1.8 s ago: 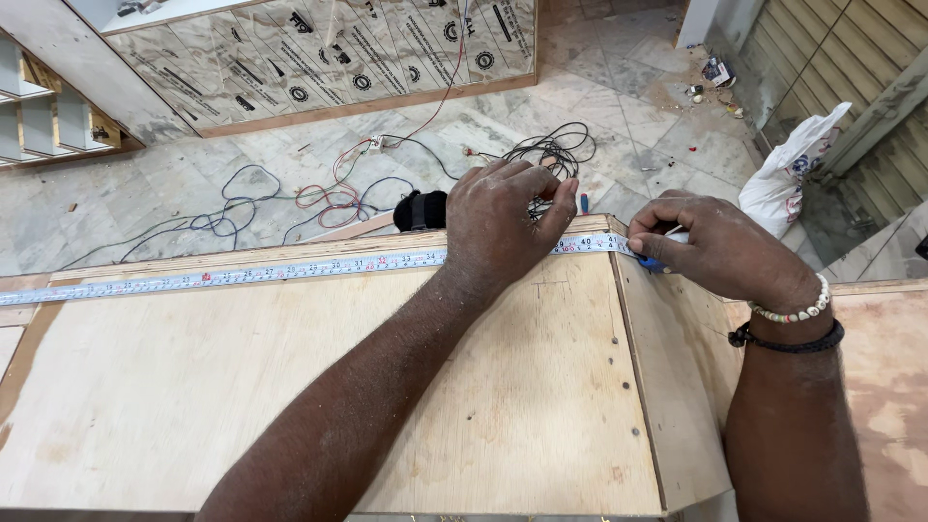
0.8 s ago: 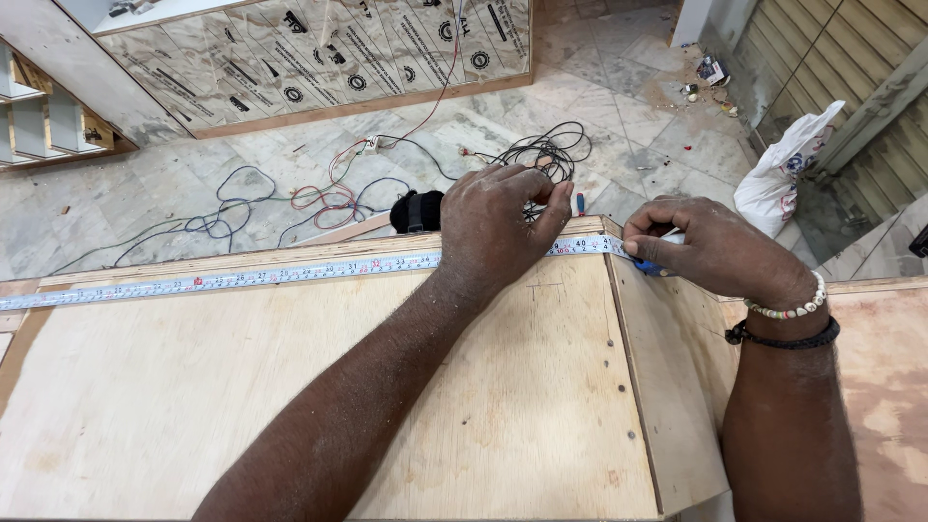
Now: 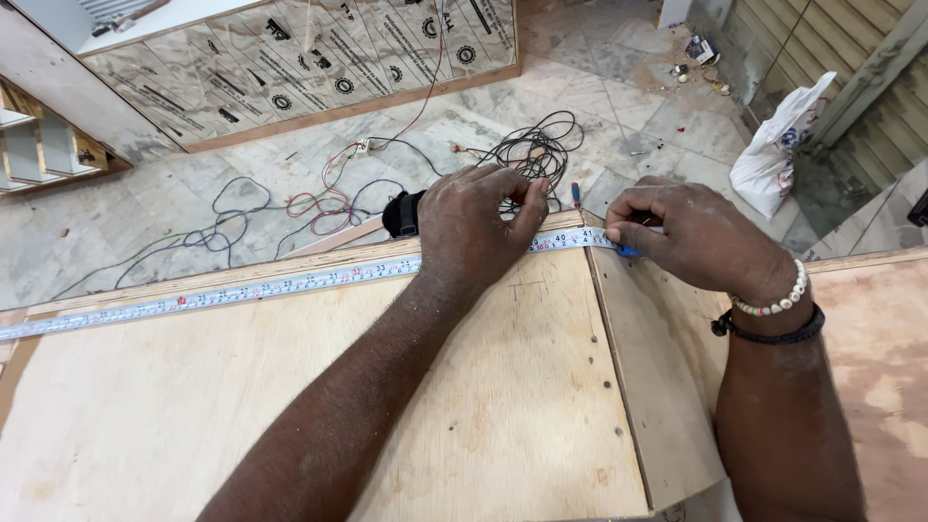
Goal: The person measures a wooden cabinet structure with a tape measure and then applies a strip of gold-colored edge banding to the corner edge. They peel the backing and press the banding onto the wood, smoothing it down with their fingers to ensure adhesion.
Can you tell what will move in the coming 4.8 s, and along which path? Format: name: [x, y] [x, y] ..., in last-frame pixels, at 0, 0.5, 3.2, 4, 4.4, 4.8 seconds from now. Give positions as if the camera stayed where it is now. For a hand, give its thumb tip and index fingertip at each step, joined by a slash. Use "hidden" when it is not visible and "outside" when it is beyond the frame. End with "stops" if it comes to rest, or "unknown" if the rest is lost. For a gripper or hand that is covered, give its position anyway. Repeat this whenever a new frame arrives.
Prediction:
blue tape measure: [631, 246] [631, 248] hidden [753, 494] [740, 492] [731, 492]
left hand: [543, 187]/[524, 201] [545, 186]/[525, 200] [261, 475]/[168, 453] outside outside outside

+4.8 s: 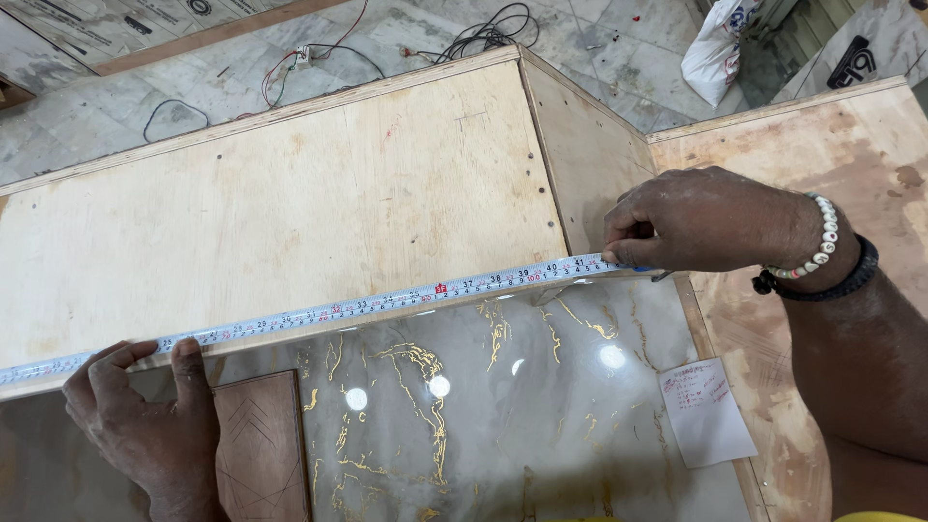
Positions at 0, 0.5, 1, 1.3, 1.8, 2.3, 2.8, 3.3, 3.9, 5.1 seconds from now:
blue tape measure: [645, 264] [640, 263] [639, 261] [637, 263] [615, 397] [560, 516] outside outside [598, 493] outside
left hand: [189, 350]/[154, 372] [184, 350]/[151, 369] [185, 350]/[152, 369] [182, 350]/[148, 371] [86, 442]/[72, 455] [232, 474]/[274, 448] outside outside [519, 503]/[500, 446] outside
right hand: [609, 260]/[619, 252] [603, 259]/[613, 250] [601, 260]/[611, 253] [593, 264]/[604, 254] [581, 404]/[588, 388] [524, 489]/[536, 483] outside outside [596, 447]/[605, 422] outside

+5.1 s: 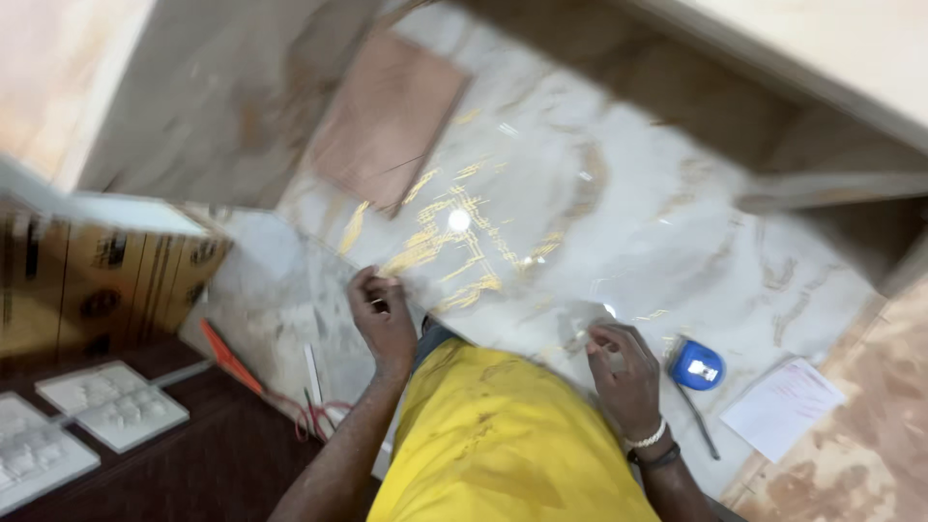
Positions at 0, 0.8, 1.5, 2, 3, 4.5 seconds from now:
white sliding tray: hidden [432, 330] [431, 274] [446, 268] stops
left hand: [400, 280]/[381, 267] [438, 288]/[482, 266] [458, 257]/[485, 246] [434, 312]/[436, 306] [277, 367]/[273, 371] [580, 377]/[591, 363]
right hand: [590, 340]/[598, 324] [569, 347]/[579, 333] [519, 321]/[507, 289] [562, 303]/[564, 252] [546, 260]/[539, 237] [600, 417]/[609, 385]

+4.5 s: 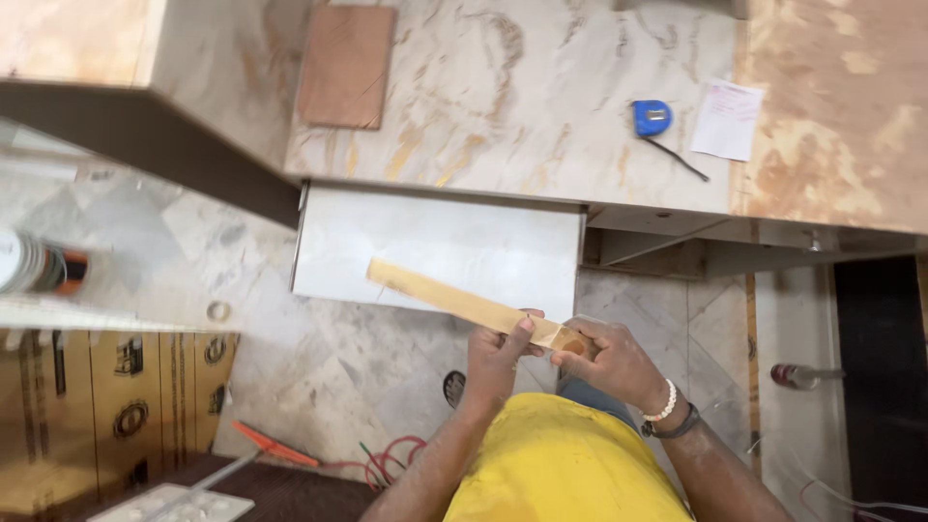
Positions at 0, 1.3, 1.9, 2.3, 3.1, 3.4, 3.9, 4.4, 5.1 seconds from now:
short gold edge banding strip: [457, 302] [520, 183] stops
long gold edge banding strip: [574, 344] [807, 300] [748, 334] [716, 253] [659, 105] [613, 163] [666, 184] [670, 202] [697, 177]
medium gold edge banding strip: hidden hidden hidden hidden hidden hidden hidden [537, 135] [551, 110]
left hand: [532, 319]/[542, 316] [600, 247]/[587, 251] [526, 237]/[513, 214] [600, 311]/[613, 248] [539, 144]/[545, 145] [562, 163]/[554, 165] [564, 187]/[554, 189] [565, 195]/[551, 204] [555, 110]/[556, 118]
right hand: [554, 357]/[561, 339] [909, 220]/[797, 209] [844, 267]/[768, 251] unknown

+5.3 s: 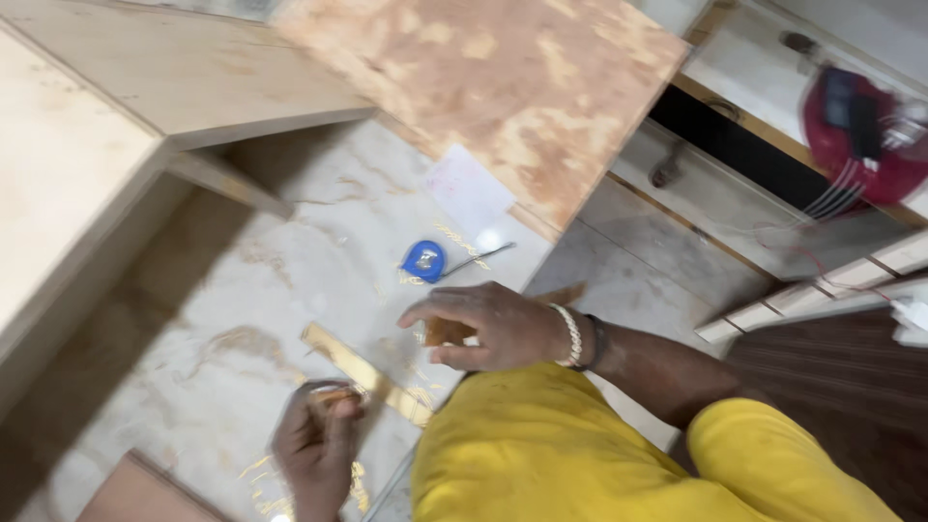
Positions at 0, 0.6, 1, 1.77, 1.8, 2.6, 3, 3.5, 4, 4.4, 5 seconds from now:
long gold edge banding strip: [500, 316] [433, 375] [407, 310] [300, 93] [301, 89] [270, 98] [266, 101] [270, 103] stops
medium gold edge banding strip: [336, 397] [390, 410] outside outside outside [21, 281] [33, 284] [48, 283] [41, 298] [54, 300] [58, 306]
left hand: [347, 400]/[344, 390] [415, 415]/[372, 361] [350, 414]/[303, 381] [148, 194]/[105, 134] [148, 192]/[104, 131] [172, 199]/[134, 165] [177, 201]/[146, 171] [197, 205]/[166, 174] [186, 222]/[157, 191] [212, 219]/[160, 181] [214, 215]/[166, 186]
right hand: [442, 357]/[416, 324] [411, 398]/[397, 372] [400, 329]/[358, 293] [216, 150]/[185, 122] [217, 150]/[187, 122] [233, 188]/[209, 169] [221, 190]/[205, 169] [224, 192]/[204, 171] [235, 209]/[212, 179] [216, 201]/[206, 176] [211, 194]/[206, 176]

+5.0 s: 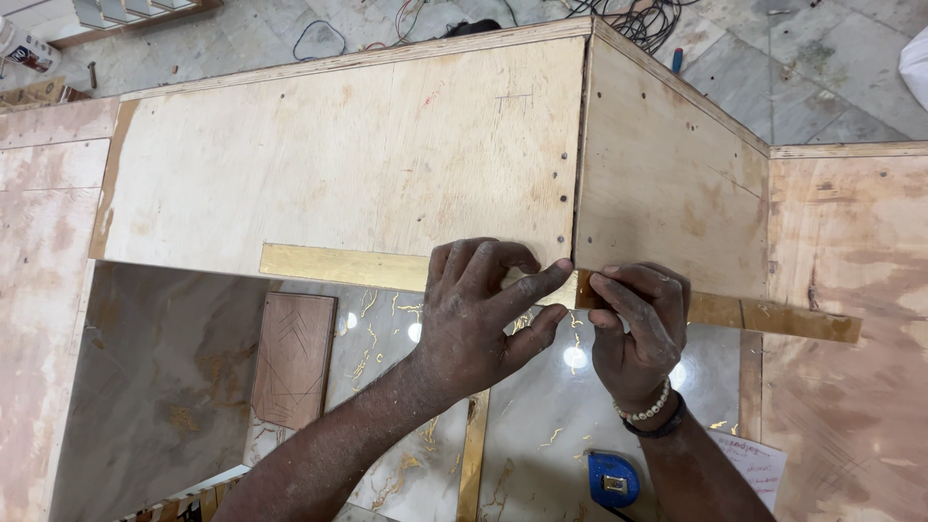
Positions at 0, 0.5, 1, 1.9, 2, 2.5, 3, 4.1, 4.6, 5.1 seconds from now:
long gold edge banding strip: [719, 309] [716, 307] [715, 305] [712, 307] [714, 308] [715, 311] [714, 306] [714, 301] [717, 303] [741, 328]
right hand: [581, 302]/[596, 274] [569, 307]/[592, 265] [570, 306]/[593, 263] [564, 312]/[590, 265] [566, 312]/[590, 267] [569, 313]/[589, 270] [572, 313]/[593, 268] [566, 315]/[591, 270] [567, 309]/[590, 264] [576, 302]/[593, 267]

